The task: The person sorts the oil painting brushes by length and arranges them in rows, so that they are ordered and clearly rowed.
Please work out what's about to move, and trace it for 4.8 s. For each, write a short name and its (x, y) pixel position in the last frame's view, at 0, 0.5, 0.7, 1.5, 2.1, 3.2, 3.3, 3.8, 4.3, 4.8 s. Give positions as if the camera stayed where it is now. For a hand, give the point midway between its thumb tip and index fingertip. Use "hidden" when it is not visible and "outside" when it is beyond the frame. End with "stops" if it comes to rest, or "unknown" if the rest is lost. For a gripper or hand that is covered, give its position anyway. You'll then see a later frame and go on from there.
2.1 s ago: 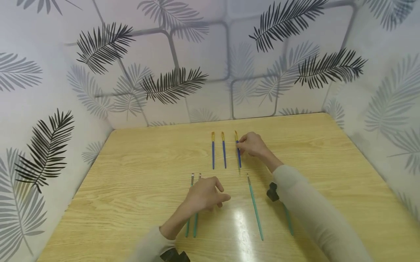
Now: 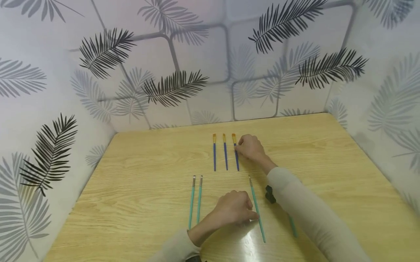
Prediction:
long teal fine-tip paintbrush: (257, 208) (257, 208) (257, 208) (257, 207) (256, 208) (255, 206) (254, 205) (251, 201) stops
left hand: (251, 212) (250, 209) (252, 206) (254, 199) (254, 200) (252, 199) (252, 198) (253, 190) (249, 186) (250, 187)
right hand: (236, 145) (241, 145) (244, 145) (250, 142) (253, 142) (260, 151) (261, 152) (266, 157) (272, 165) (275, 171)

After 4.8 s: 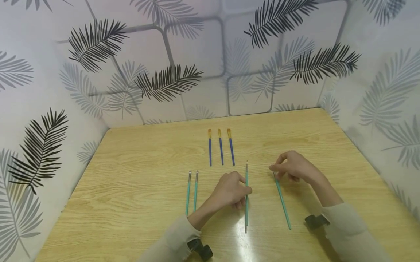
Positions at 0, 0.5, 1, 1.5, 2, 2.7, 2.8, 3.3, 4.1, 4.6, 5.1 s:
long teal fine-tip paintbrush: (247, 195) (247, 195) (248, 196) (247, 195) (248, 196) (244, 194) (243, 194) (237, 195) (220, 196) (214, 198) (209, 199)
long teal flat-tip paintbrush: (282, 197) (282, 197) (282, 197) (281, 196) (281, 195) (282, 192) (280, 191) (275, 189) (259, 191) (248, 191) (233, 195)
left hand: (246, 181) (246, 182) (247, 182) (246, 182) (247, 182) (243, 182) (242, 182) (235, 183) (220, 184) (214, 184) (210, 187)
right hand: (270, 166) (273, 176) (274, 184) (275, 185) (278, 186) (275, 179) (274, 178) (269, 176) (255, 178) (244, 179) (231, 182)

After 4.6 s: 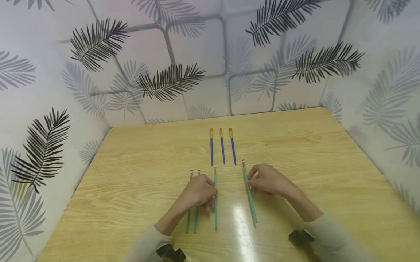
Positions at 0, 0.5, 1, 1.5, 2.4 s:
long teal fine-tip paintbrush: (216, 197) (210, 198) (206, 200) stops
long teal flat-tip paintbrush: (249, 191) (235, 194) (228, 196) (223, 198) (221, 198)
left hand: (216, 184) (212, 186) (209, 194) stops
right hand: (246, 178) (233, 181) (226, 182) (223, 188) (221, 189)

